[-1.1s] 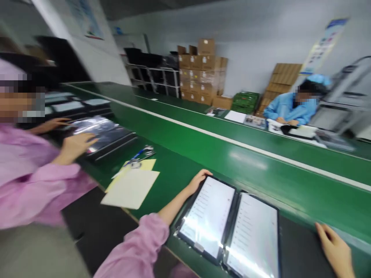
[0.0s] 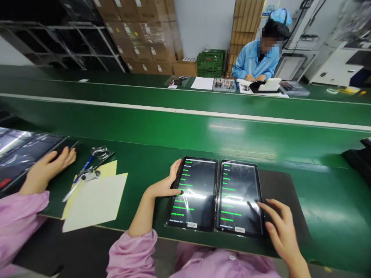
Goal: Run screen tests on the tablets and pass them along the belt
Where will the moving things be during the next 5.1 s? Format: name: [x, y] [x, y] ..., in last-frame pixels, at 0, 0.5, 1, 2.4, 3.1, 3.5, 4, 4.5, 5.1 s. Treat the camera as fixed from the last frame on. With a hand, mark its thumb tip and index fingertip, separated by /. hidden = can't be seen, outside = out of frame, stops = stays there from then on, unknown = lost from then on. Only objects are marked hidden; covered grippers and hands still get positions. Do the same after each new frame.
left hand: [182, 190]/[179, 159] [181, 186]/[180, 160] [183, 174]/[178, 157] [189, 188]/[212, 154] [208, 185]/[215, 164] [203, 181]/[210, 173] [207, 161]/[206, 152] [210, 154]/[204, 157] [214, 160]/[206, 160]
right hand: [267, 219]/[259, 203] [257, 208]/[253, 207] [254, 191]/[243, 189] [264, 160]/[252, 157] [256, 165]/[244, 163] [263, 163]/[247, 164] [265, 160]/[253, 154] [248, 158]/[244, 165] [249, 165]/[249, 164]

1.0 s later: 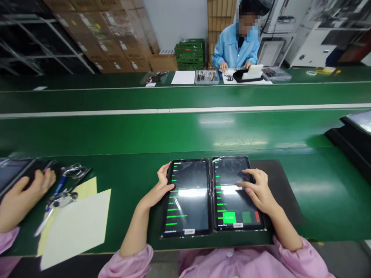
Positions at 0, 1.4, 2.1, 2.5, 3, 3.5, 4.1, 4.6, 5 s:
left hand: [174, 180]/[166, 161] [183, 193]/[202, 154] [201, 187]/[206, 164] [194, 185]/[202, 174] [196, 162]/[196, 152] [199, 155]/[193, 158] [204, 161]/[196, 160] [202, 164]/[198, 158] [201, 168]/[200, 160]
right hand: [248, 186]/[237, 184] [254, 152]/[242, 150] [247, 159]/[236, 157] [253, 155]/[239, 158] [255, 152]/[243, 147] [239, 152]/[236, 159] [240, 160]/[240, 157] [250, 150]/[242, 157] [239, 159]/[234, 153]

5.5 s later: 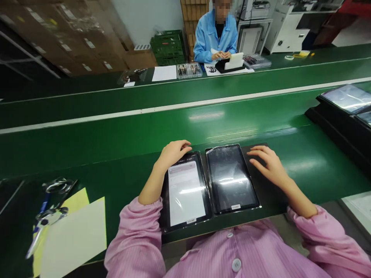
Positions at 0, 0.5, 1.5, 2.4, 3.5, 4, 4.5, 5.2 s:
left hand: [190, 148]/[190, 146] [190, 180]/[199, 151] [194, 176]/[201, 160] [196, 160]/[202, 164] [168, 169]/[171, 162] [167, 167]/[171, 161] [158, 198]/[151, 184] [161, 205]/[151, 191]
right hand: [251, 157]/[247, 153] [247, 168]/[239, 173] [244, 162]/[244, 159] [244, 162]/[243, 155] [246, 161]/[244, 153] [245, 162]/[247, 151] [258, 176]/[256, 164] [234, 207]/[223, 190]

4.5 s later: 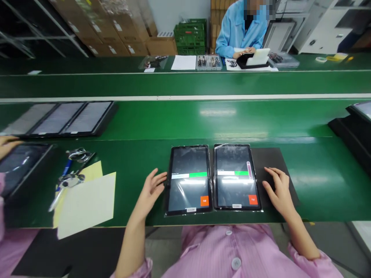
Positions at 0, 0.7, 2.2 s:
left hand: [163, 182]/[158, 168] [165, 190]/[157, 174] [174, 201]/[163, 180]
right hand: [265, 181]/[265, 169] [236, 206]/[227, 188] [258, 161]/[256, 155]

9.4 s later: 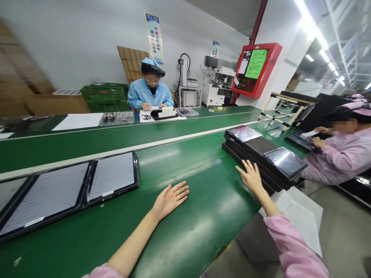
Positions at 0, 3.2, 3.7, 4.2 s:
black tray with three tablets: [49, 195] [110, 220] outside outside
left hand: [172, 184]/[184, 183] outside outside outside

